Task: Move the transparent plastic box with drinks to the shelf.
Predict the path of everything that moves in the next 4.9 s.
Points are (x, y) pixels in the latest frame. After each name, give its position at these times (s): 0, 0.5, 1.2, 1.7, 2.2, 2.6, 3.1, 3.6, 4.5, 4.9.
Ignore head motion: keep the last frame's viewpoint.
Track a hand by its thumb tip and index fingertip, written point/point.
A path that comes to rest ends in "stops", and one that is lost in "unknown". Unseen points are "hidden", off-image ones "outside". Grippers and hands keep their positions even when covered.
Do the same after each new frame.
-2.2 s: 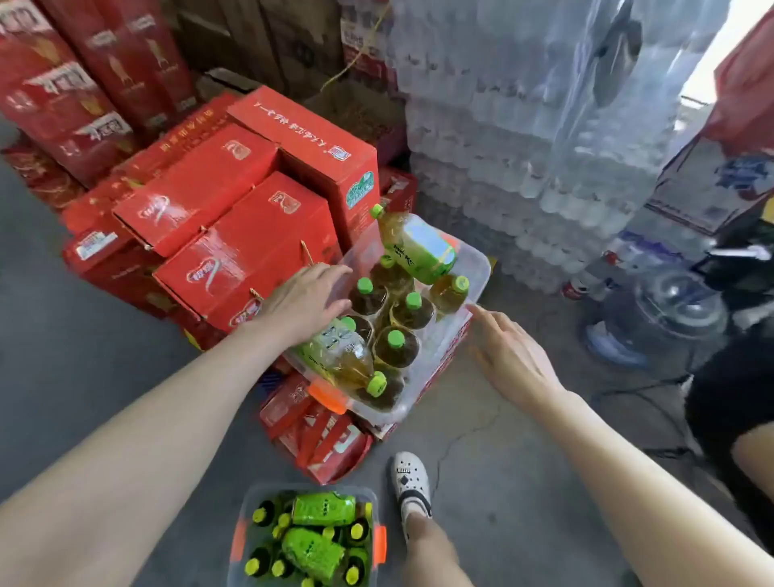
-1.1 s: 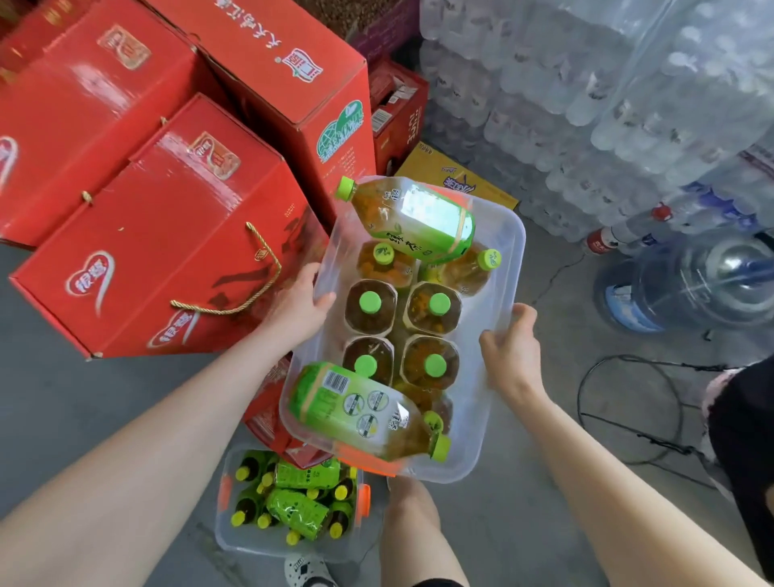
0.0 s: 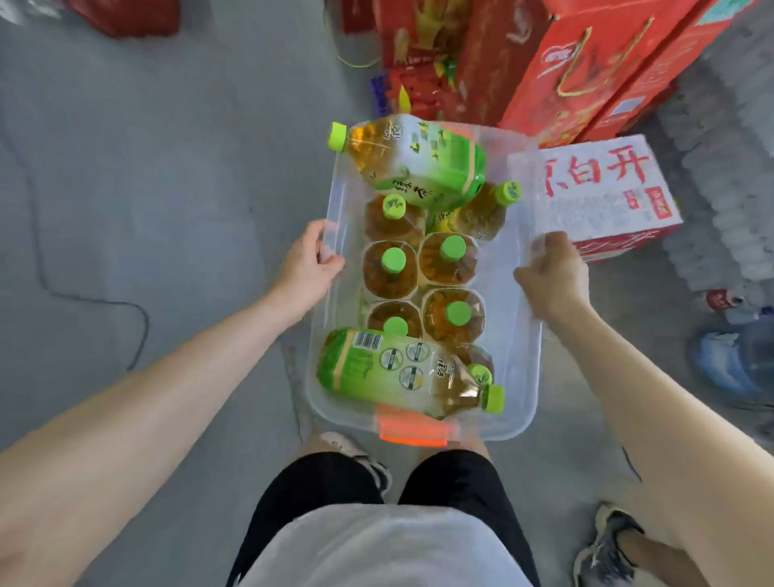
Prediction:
clear plastic box of green-capped tea bottles: (426, 284) (120, 378) outside outside outside outside outside outside outside outside
left hand: (337, 261)/(337, 231) outside outside outside outside outside outside outside outside outside
right hand: (524, 271)/(534, 248) (167, 296)/(171, 273) outside outside outside outside outside outside outside outside

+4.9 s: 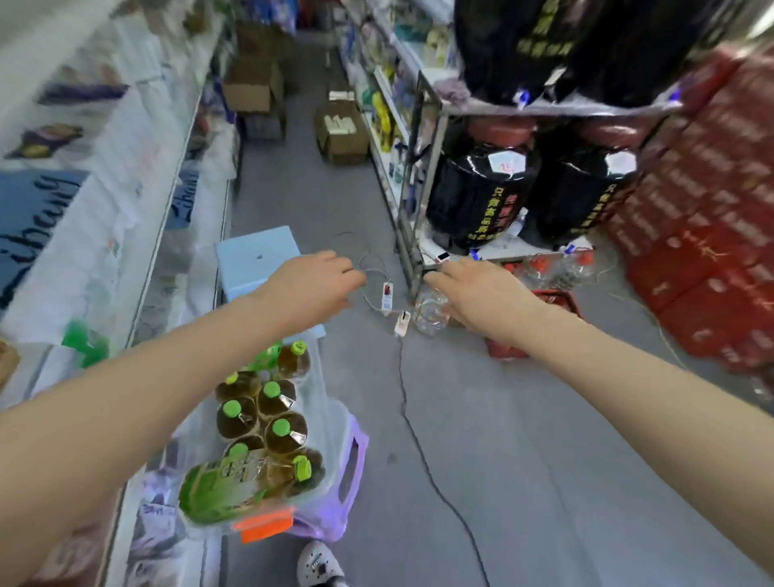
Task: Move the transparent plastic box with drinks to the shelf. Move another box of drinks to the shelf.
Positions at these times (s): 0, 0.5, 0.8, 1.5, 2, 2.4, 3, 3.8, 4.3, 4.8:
left hand: (347, 300)/(358, 279) outside outside outside unknown
right hand: (450, 303)/(435, 279) outside outside unknown

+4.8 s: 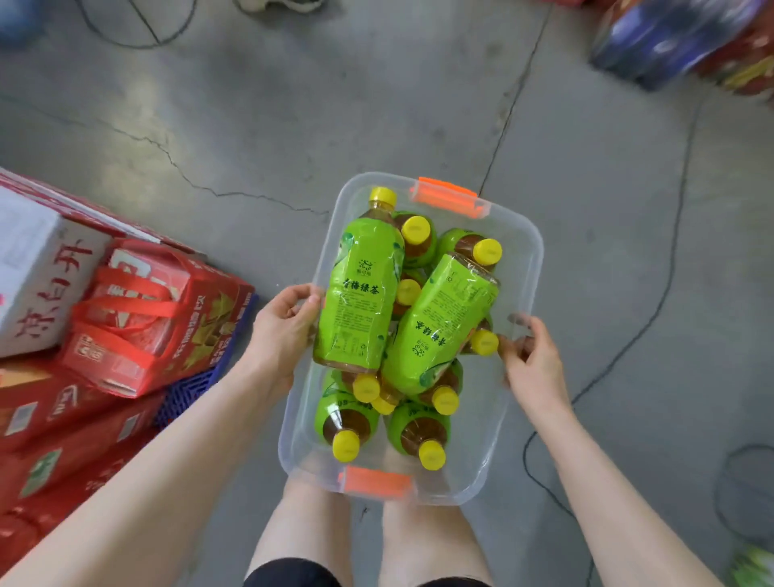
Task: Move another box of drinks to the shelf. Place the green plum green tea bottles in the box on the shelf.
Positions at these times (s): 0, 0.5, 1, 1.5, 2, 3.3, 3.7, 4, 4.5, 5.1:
clear plastic box of yellow-capped tea bottles: (411, 339) (523, 468) outside outside outside outside outside outside outside outside
green plum green tea bottle: (360, 288) (360, 288) (360, 288) (360, 288) (360, 288) (360, 288) (360, 288) (360, 288) (360, 288) outside
left hand: (322, 292)/(331, 295) (520, 376)/(517, 380) outside outside outside outside outside outside outside outside
right hand: (498, 337)/(506, 320) (676, 556)/(696, 545) outside outside outside outside outside outside outside outside

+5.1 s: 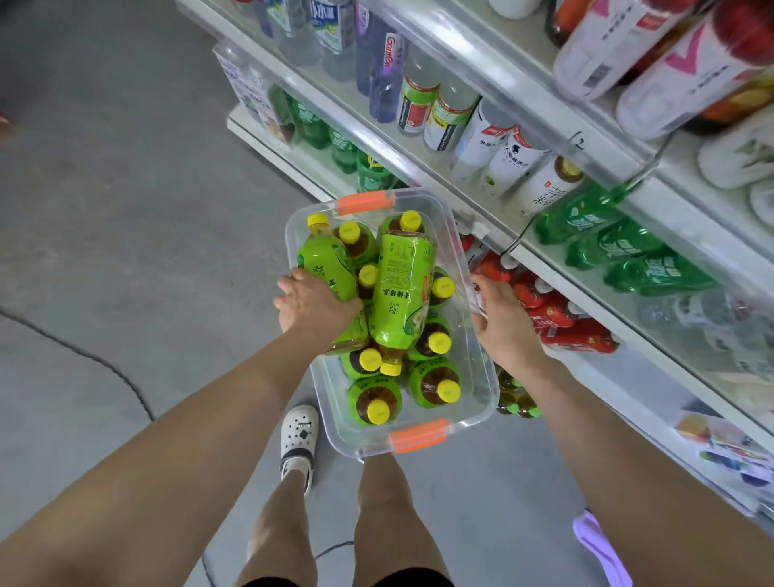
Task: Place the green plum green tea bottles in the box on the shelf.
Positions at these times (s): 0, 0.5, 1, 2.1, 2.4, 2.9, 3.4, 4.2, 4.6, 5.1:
green plum green tea bottle: (329, 281) (313, 303) (307, 307) (343, 329) (414, 417) hidden hidden hidden hidden hidden
green plum green tea bottle: (402, 294) (392, 295) (398, 297) (544, 349) outside hidden hidden hidden hidden hidden
left hand: (362, 300)/(297, 276) (335, 316)/(292, 294) (327, 322)/(282, 293) (331, 377)/(338, 316) (403, 513)/(420, 369) unknown
right hand: (478, 316)/(475, 279) (413, 297)/(363, 280) (417, 288)/(381, 287) (515, 367)/(566, 337) outside unknown

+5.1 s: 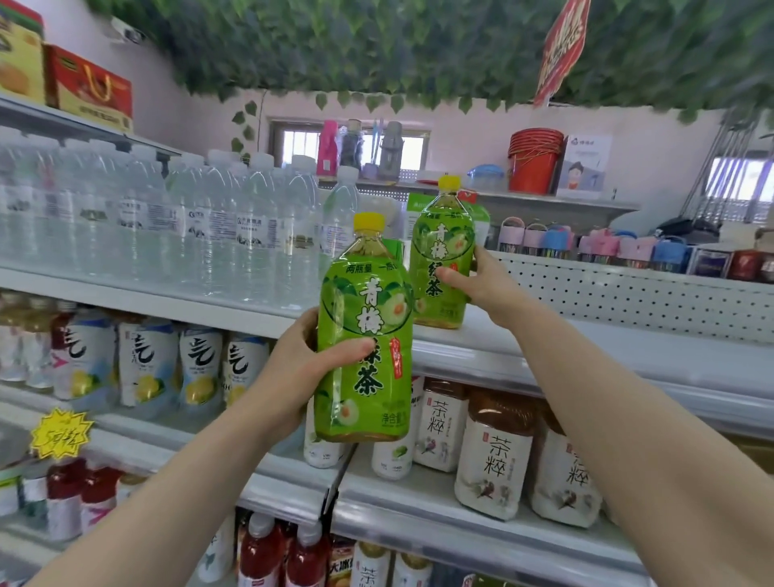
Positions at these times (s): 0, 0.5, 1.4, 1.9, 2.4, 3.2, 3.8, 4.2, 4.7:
green plum green tea bottle: (364, 336) (368, 291) (432, 237) (423, 252) (419, 256) (408, 334) hidden hidden hidden
left hand: (375, 356)/(357, 314) (375, 311)/(362, 281) (411, 273)/(400, 255) (401, 305)/(396, 285) (395, 309)/(390, 282) (257, 560)/(258, 474) outside outside outside
right hand: (433, 269)/(448, 252) (422, 265)/(442, 249) (427, 191)/(443, 167) (413, 221)/(438, 172) (430, 228)/(450, 191) (400, 570)/(409, 481) outside outside outside

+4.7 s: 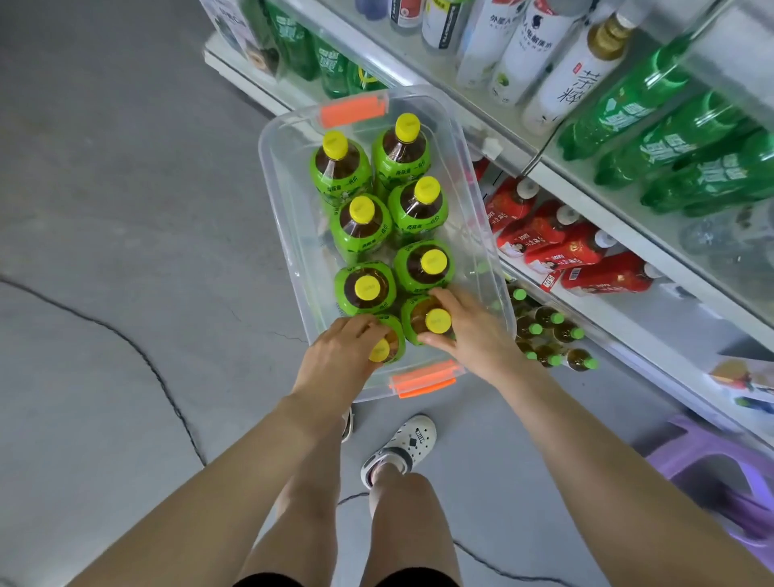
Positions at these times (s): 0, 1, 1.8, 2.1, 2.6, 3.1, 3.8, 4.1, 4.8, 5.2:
green plum green tea bottle: (428, 318) (466, 304) (329, 287) (278, 332) (262, 336) (260, 360) hidden hidden hidden hidden
green plum green tea bottle: (381, 341) (384, 349) (382, 355) (376, 348) (362, 330) (397, 350) hidden hidden hidden hidden
left hand: (374, 373)/(382, 339) (379, 360)/(385, 337) (353, 328)/(315, 262) (303, 364)/(271, 309) (282, 359)/(263, 327) (277, 399)/(260, 333) unknown
right hand: (421, 336)/(433, 293) (460, 281)/(477, 276) (414, 311)/(424, 281) (380, 373)/(383, 311) (365, 356)/(371, 293) (388, 360)/(417, 293) unknown

